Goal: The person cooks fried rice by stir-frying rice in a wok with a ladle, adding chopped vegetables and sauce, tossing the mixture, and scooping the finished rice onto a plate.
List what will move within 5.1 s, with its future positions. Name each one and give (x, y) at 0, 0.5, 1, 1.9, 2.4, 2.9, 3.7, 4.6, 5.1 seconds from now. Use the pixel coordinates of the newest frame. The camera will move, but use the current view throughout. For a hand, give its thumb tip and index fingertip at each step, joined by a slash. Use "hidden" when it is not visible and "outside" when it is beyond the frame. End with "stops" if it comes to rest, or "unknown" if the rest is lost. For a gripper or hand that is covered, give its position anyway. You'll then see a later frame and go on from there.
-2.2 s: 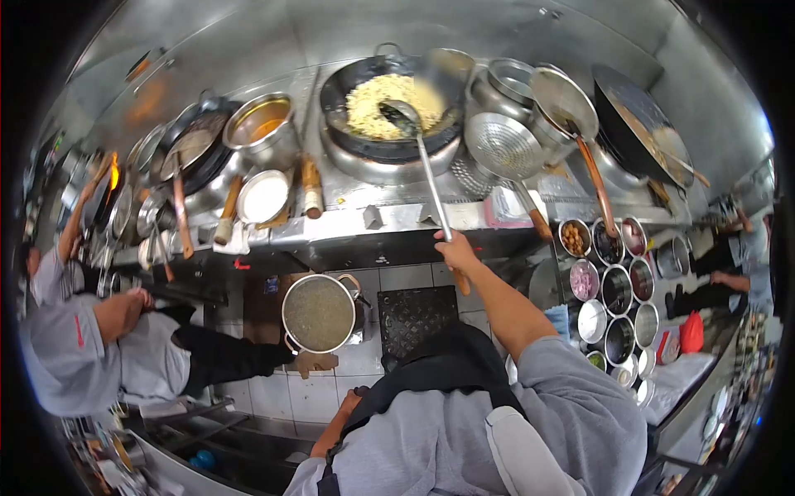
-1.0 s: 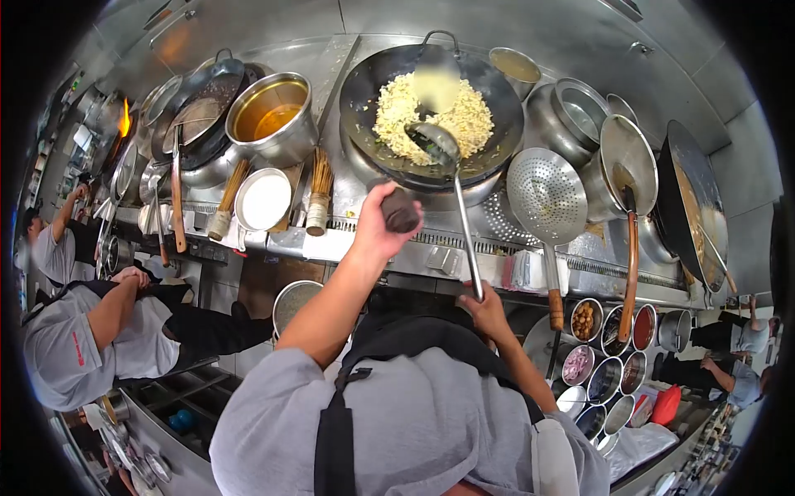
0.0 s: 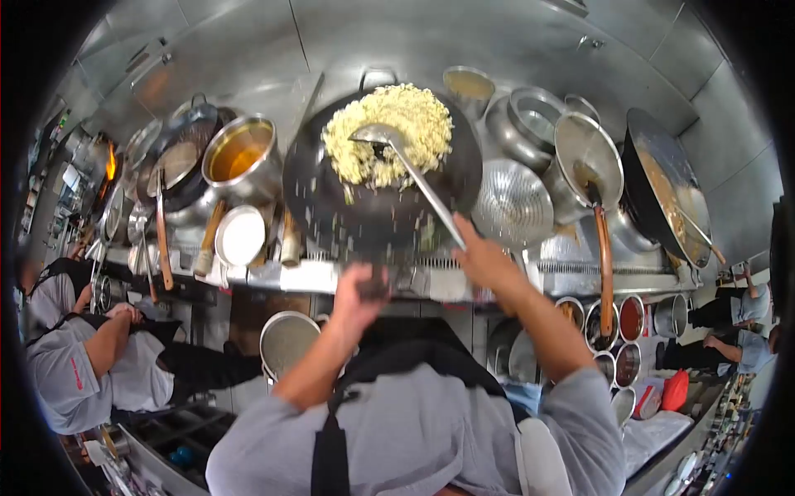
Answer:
black wok: (383, 171) (384, 158) (381, 177) (381, 160) (391, 160) (381, 172) (420, 183) outside outside
long steel ladle with wooden handle: (442, 213) (452, 204) (451, 209) (458, 226) (442, 232) (443, 278) (448, 390) outside outside
dark brown cloth: (371, 285) (369, 247) (356, 289) (354, 246) (359, 243) (359, 277) (357, 309) outside outside
fried rice: (388, 134) (389, 140) (396, 129) (388, 134) (389, 173) (380, 203) (421, 243) outside outside
left hand: (368, 266)/(372, 262) (366, 230)/(368, 230) (356, 266)/(358, 265) (352, 225)/(355, 223) (358, 222)/(364, 222) (347, 255)/(364, 259) (363, 284)/(370, 285) outside outside
right hand: (460, 253)/(461, 216) (479, 245)/(470, 206) (475, 256)/(469, 216) (483, 294)/(485, 251) (451, 229)/(432, 229) (458, 310)/(449, 294) (429, 407)/(430, 391) outside outside

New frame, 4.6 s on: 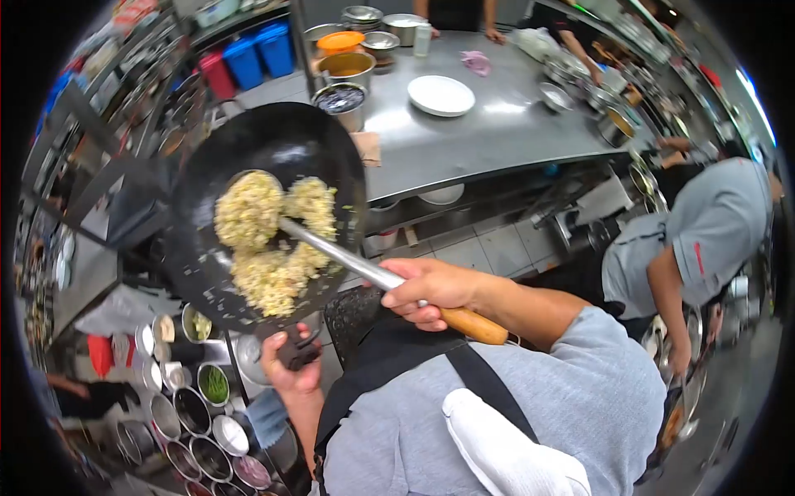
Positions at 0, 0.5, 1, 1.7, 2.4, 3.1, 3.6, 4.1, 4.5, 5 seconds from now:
black wok: (266, 217) (362, 200) (356, 194) (354, 179) (306, 155) (350, 188) (363, 169) (353, 173) (340, 179) (334, 186)
long steel ladle with wooden handle: (358, 264) (427, 186) (461, 93) (427, 198) (375, 176) (477, 180) (526, 99) (518, 110) (532, 106) (408, 199)
dark brown cloth: (293, 346) (323, 301) (339, 303) (372, 288) (348, 256) (359, 286) (382, 273) (381, 269) (356, 267) (349, 264)
fried rice: (273, 242) (369, 243) (361, 240) (349, 230) (273, 127) (377, 131) (495, 79) (485, 90) stops
left hand: (278, 335)/(282, 320) (324, 288)/(333, 289) (332, 290)/(345, 290) (356, 267)/(355, 257) (345, 241)/(340, 236) (349, 267)/(348, 266) (370, 255)/(367, 251) (366, 250)/(362, 249) (340, 246)/(341, 247) (336, 244)/(337, 243)
right hand: (388, 304)/(370, 288) (458, 225)/(437, 213) (467, 111)/(467, 99) (476, 256)/(466, 232) (387, 206)/(384, 202) (517, 206)/(486, 197) (525, 105)/(528, 108) (524, 135)/(525, 122) (525, 137)/(530, 127) (453, 250)/(446, 227)

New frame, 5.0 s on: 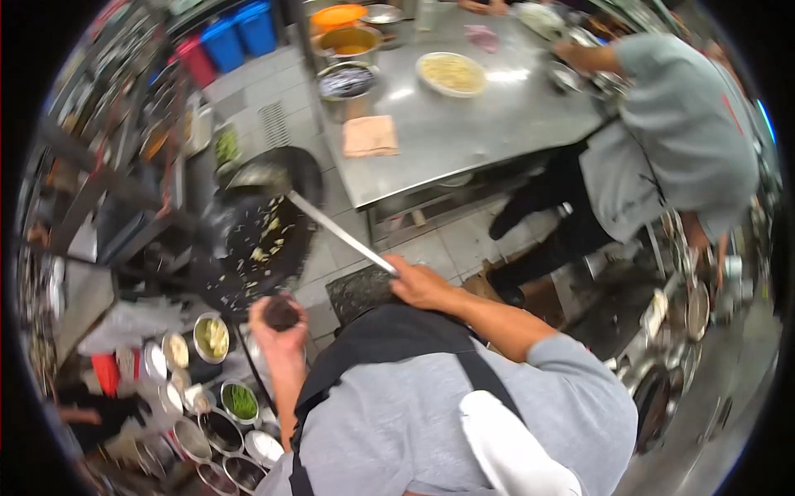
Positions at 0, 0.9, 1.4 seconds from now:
black wok: (255, 233) (235, 219) (292, 254)
long steel ladle with wooden handle: (338, 232) (249, 273) (474, 91)
dark brown cloth: (281, 314) (269, 287) (305, 310)
left hand: (264, 296)/(267, 293) (254, 269)/(257, 274) (292, 294)/(294, 297)
right hand: (393, 286)/(385, 259) (273, 288)/(265, 281) (486, 142)/(490, 114)

